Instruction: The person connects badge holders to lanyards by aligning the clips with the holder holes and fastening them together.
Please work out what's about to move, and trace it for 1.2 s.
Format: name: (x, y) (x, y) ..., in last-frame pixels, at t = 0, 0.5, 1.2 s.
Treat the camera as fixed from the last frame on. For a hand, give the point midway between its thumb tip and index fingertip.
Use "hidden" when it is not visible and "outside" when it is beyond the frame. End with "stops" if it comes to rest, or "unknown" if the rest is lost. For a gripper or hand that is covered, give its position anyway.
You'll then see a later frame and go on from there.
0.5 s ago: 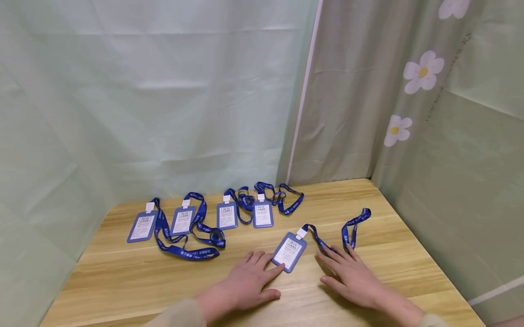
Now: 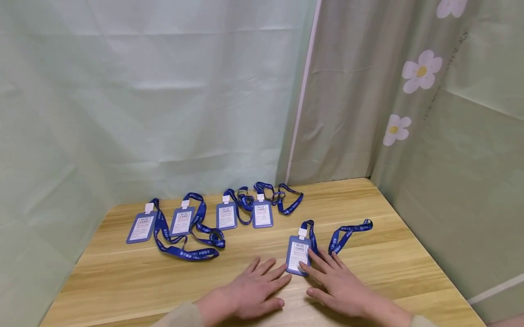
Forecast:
blue badge holder with lanyard: (298, 255) (306, 246) (311, 220)
right hand: (295, 277) (305, 261) (311, 227)

